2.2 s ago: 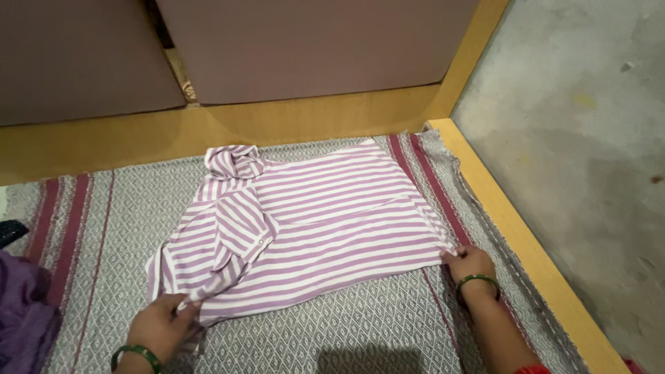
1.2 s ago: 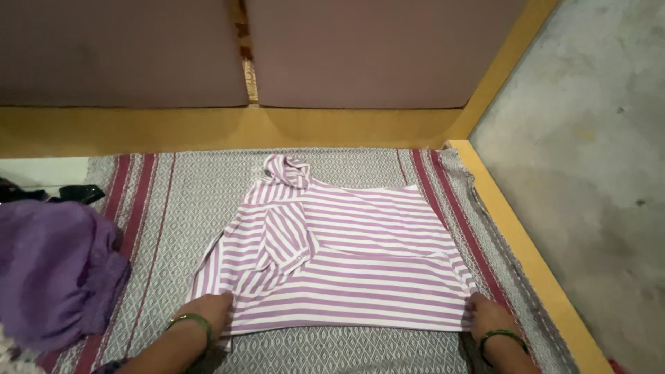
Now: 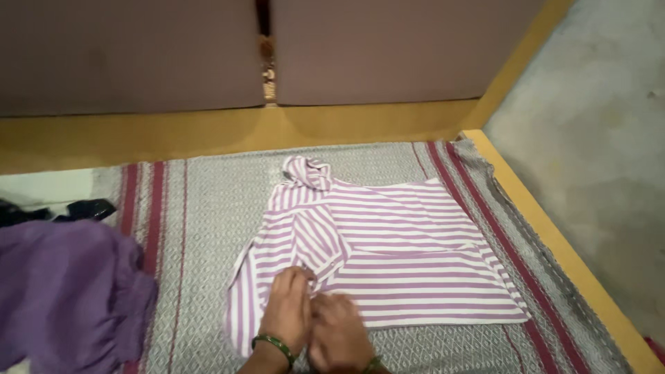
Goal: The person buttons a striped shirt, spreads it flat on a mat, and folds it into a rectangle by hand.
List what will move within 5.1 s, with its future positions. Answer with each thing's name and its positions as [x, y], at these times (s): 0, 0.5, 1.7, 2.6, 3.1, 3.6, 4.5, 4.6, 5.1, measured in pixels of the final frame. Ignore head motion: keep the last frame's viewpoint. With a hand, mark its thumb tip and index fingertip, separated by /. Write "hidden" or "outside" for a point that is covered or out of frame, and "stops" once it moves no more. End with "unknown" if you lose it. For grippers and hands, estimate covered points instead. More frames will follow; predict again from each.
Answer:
purple and white striped shirt: [369, 258] [372, 249] [371, 238] [374, 244] [372, 241] [367, 255] [363, 267] [366, 265] [362, 256]
left hand: [299, 297]/[302, 277] [344, 312]/[339, 267] [343, 302]/[339, 259] [386, 299]/[399, 273] [327, 328]/[303, 283] [296, 304]/[290, 286] [271, 308]/[283, 286] [274, 308]/[289, 292] [295, 321]/[307, 319]
right hand: [310, 343]/[306, 316] [418, 293]/[413, 259] [424, 233]/[423, 218] [452, 268]/[460, 236] [449, 269]/[458, 237] [434, 270]/[439, 249] [452, 227]/[451, 221] [478, 243]/[476, 237] [456, 283]/[468, 257]

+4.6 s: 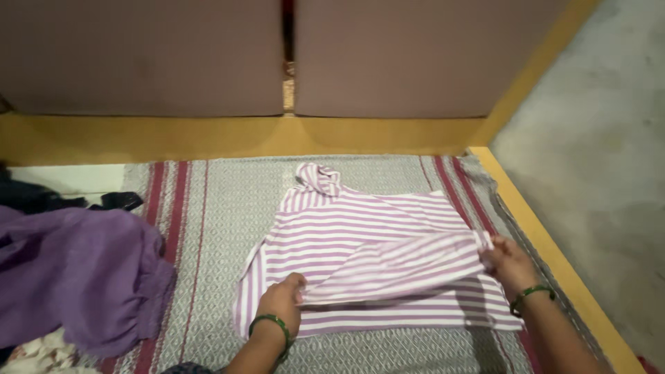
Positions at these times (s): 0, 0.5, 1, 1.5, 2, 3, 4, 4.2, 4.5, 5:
purple and white striped shirt: [374, 265] [371, 257] [368, 256] [366, 253] [359, 253] [362, 244] [367, 246] [376, 248] [379, 247] [389, 266]
left hand: [287, 299]/[302, 285] [305, 314]/[317, 312] [304, 322]/[319, 313] [322, 328]/[319, 316] [379, 286]/[367, 254] [377, 281]/[365, 254] [333, 225]/[340, 221] [340, 192]/[353, 178] [340, 191]/[348, 178] [334, 252]/[346, 245]
right hand: [482, 250]/[481, 245] [460, 287]/[473, 264] [468, 282]/[459, 266] [472, 293]/[463, 264] [469, 273]/[462, 254] [426, 273]/[427, 240] [452, 223]/[443, 218] [440, 206]/[423, 182] [442, 184]/[438, 184] [500, 261]/[493, 253]

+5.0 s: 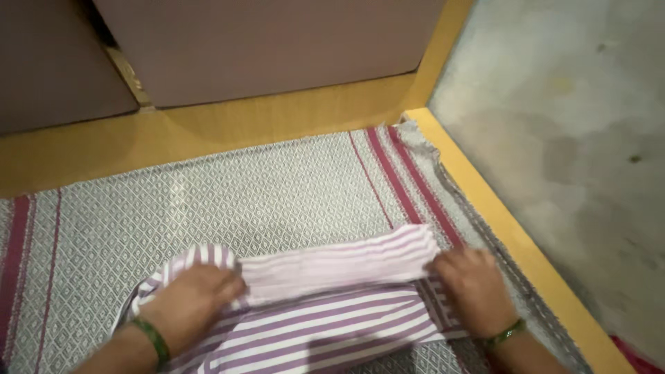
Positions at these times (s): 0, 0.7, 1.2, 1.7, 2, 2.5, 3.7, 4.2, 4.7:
purple and white striped shirt: [301, 306] [306, 305] [306, 293] [306, 289] [305, 290] [301, 302] [289, 333] [277, 337] [278, 327]
left hand: [229, 301]/[245, 288] [302, 339]/[300, 317] [362, 298]/[336, 251] [361, 297]/[335, 250] [356, 301]/[333, 251] [352, 295]/[318, 255] [191, 319]/[194, 301] [188, 319]/[188, 303] [183, 310]/[175, 291]
right hand: [437, 274]/[428, 266] [436, 287]/[437, 290] [411, 214]/[424, 230] [409, 207]/[420, 206] [333, 295]/[326, 250] [403, 250]/[415, 221] outside outside outside

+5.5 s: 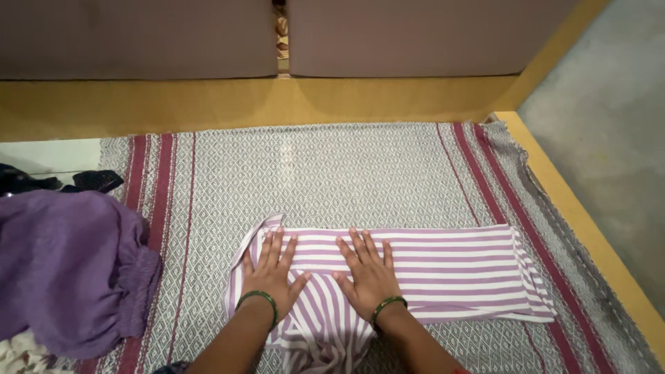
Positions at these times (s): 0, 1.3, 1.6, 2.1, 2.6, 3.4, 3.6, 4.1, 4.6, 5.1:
purple and white striped shirt: [387, 274] [394, 310] [382, 285] [378, 283] [392, 327] [377, 274] [378, 278] [381, 281] [389, 279] [395, 279]
left hand: [309, 274]/[293, 235] [364, 341]/[366, 325] [313, 303]/[318, 295] [330, 322]/[334, 336] [345, 326]/[359, 324] [286, 259]/[295, 243] [295, 262]/[297, 250] [381, 283]/[376, 268] [370, 318]/[387, 311] [459, 286]/[447, 251]
right hand: [335, 271]/[342, 237] [383, 362]/[378, 320] outside/[373, 335] [353, 345]/[350, 302] outside/[355, 335] [461, 252]/[453, 263] [456, 245]/[453, 259] [469, 262]/[481, 238] [490, 263]/[483, 242] [440, 284]/[446, 246]

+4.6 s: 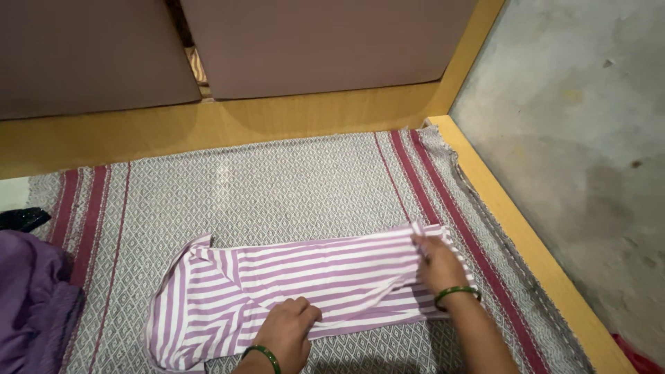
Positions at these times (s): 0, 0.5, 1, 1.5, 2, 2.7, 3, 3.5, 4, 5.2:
purple and white striped shirt: [317, 289] [324, 288] [326, 289] [330, 292] [332, 291] [326, 302] [287, 313] [238, 309] stops
left hand: [300, 331]/[318, 321] [381, 287]/[372, 254] [295, 280]/[256, 241] [369, 329]/[347, 268] [445, 290]/[428, 251] [429, 247]/[423, 253] [341, 264]/[361, 273] [217, 292]/[233, 297] [218, 319]/[193, 288] [167, 304]/[170, 296]
right hand: [417, 260]/[411, 241] [374, 287]/[378, 249] [369, 279]/[379, 244] [381, 284]/[392, 247] [438, 263]/[479, 257] [417, 264]/[415, 259] [361, 298]/[349, 264] [290, 328]/[303, 283] [279, 347]/[286, 296] [269, 309]/[279, 269]

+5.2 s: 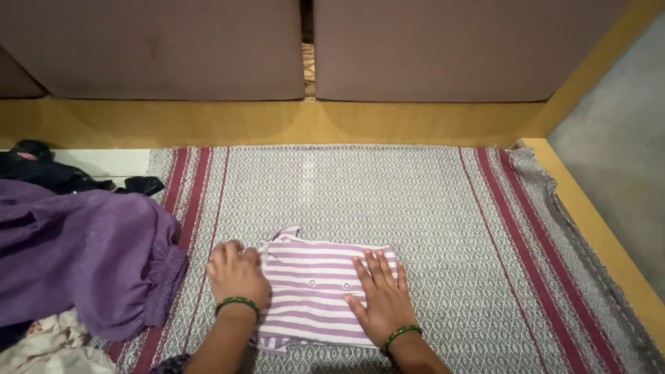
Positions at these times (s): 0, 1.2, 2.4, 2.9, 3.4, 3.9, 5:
purple and white striped shirt: [320, 293] [308, 297] [331, 312] [325, 311] [330, 310] [290, 285] outside
left hand: [256, 272]/[258, 265] [311, 281]/[298, 249] [320, 270]/[329, 268] [309, 263]/[306, 249] [325, 278]/[325, 266] [260, 253]/[299, 259] [487, 313]/outside
right hand: [348, 294]/[358, 258] [368, 299]/[389, 297] [332, 315]/[338, 295] [301, 333]/[327, 284] [317, 330]/[336, 285] [280, 328]/[283, 288] outside

